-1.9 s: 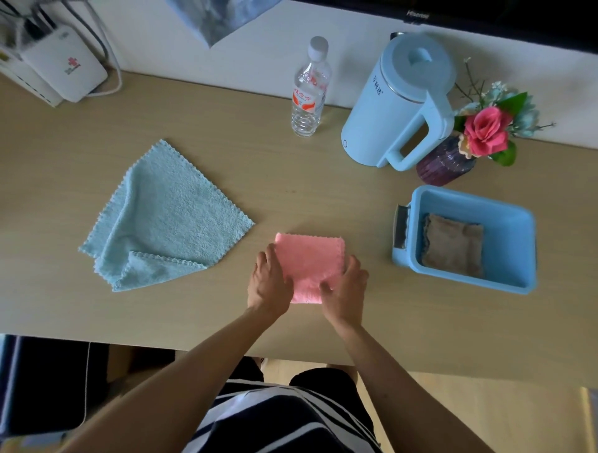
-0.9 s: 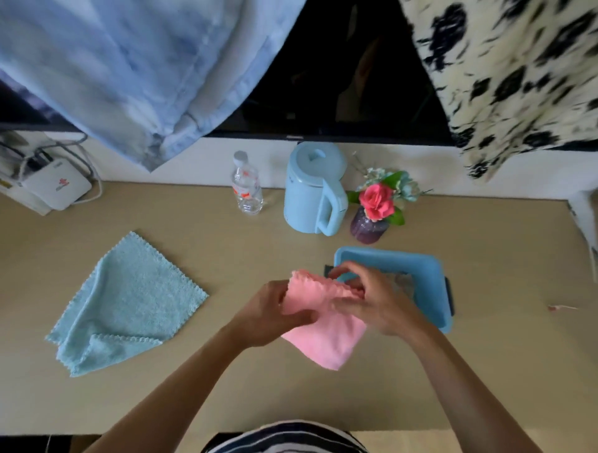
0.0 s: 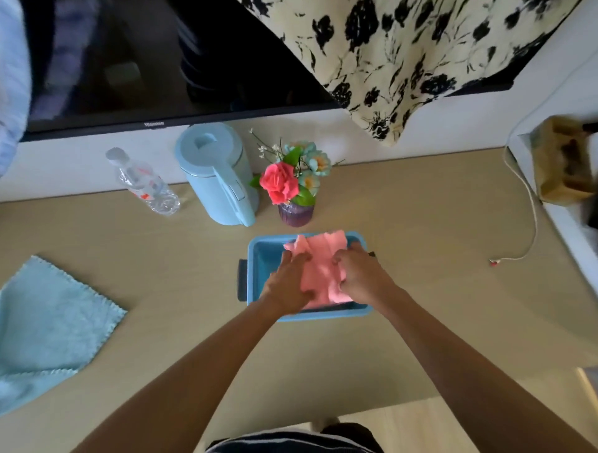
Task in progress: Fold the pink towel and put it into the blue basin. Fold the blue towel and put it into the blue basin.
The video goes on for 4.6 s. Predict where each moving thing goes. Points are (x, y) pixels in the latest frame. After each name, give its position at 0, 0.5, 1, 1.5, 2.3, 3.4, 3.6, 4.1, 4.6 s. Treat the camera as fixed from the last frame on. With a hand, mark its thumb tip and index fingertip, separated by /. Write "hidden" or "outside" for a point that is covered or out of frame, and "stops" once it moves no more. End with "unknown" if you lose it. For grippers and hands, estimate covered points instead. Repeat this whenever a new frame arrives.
pink towel: (320, 268) (319, 277) (317, 280) (305, 282) stops
light blue towel: (47, 332) (47, 332) (47, 332) (47, 332) (47, 332) (104, 367) (113, 350) (115, 260) (141, 316)
left hand: (314, 294)/(309, 257) (316, 305)/(313, 261) (313, 305)/(304, 262) (249, 289)/(241, 271) (79, 395)/(70, 370) outside outside outside (23, 396)/(31, 394)
right hand: (343, 279)/(336, 262) (336, 277)/(332, 257) (336, 283)/(329, 263) (272, 274)/(279, 256) (97, 377)/(102, 360) (28, 377)/(26, 371) (79, 332)/(60, 337) (93, 240)/(86, 240) (153, 367)/(143, 365)

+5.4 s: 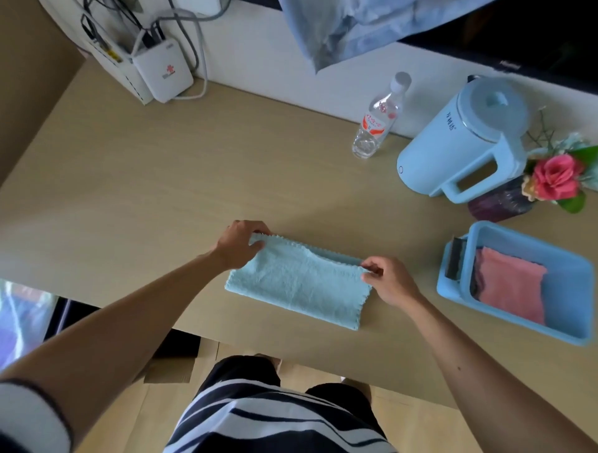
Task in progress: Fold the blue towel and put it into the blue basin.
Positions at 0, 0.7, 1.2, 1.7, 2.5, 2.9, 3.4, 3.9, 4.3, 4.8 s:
light blue towel: (299, 281) (302, 273) (307, 274) (304, 286) (299, 269) (293, 269) (289, 267) (292, 268) (301, 265) (302, 247)
left hand: (262, 242)/(268, 235) (298, 291)/(300, 259) (300, 293)/(318, 259) (298, 362)/(310, 316) (293, 296)/(288, 308) (290, 299)/(283, 305) (298, 312)/(293, 275) (293, 294)/(286, 283) (288, 284)/(270, 246) (288, 234)/(286, 222)
right hand: (365, 276)/(360, 270) (318, 298)/(321, 270) (332, 330)/(337, 298) (342, 319)/(350, 307) (339, 314)/(349, 273) (321, 289)/(315, 241) (319, 288)/(313, 284) (313, 289)/(316, 277) (317, 266)/(320, 255) (308, 230)/(305, 222)

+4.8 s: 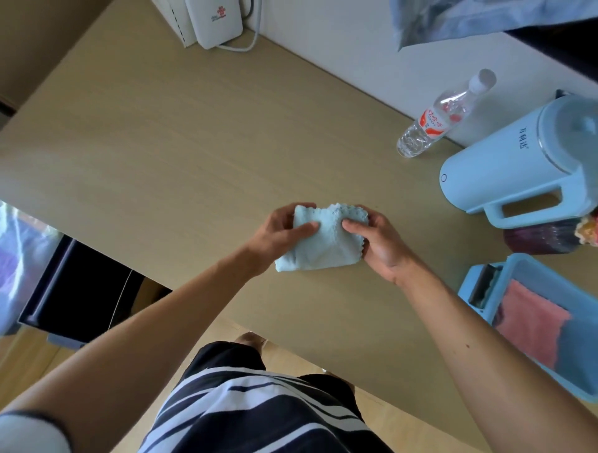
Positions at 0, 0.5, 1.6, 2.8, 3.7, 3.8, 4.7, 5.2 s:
light blue towel: (323, 238) (366, 175) (314, 257) (318, 260) (373, 272) (401, 273) (561, 329) (539, 327)
left hand: (318, 225)/(316, 210) (336, 173)/(325, 161) (297, 229)/(294, 220) (314, 257)/(311, 224) (374, 279)/(374, 260) (411, 279)/(411, 257) (540, 346)/(550, 293) (515, 346)/(530, 300)
right hand: (340, 224)/(338, 215) (388, 186)/(398, 171) (340, 235)/(347, 232) (332, 316)/(358, 300) (375, 300)/(410, 289) (419, 304)/(440, 280) (567, 360)/(578, 320) (571, 351)/(575, 326)

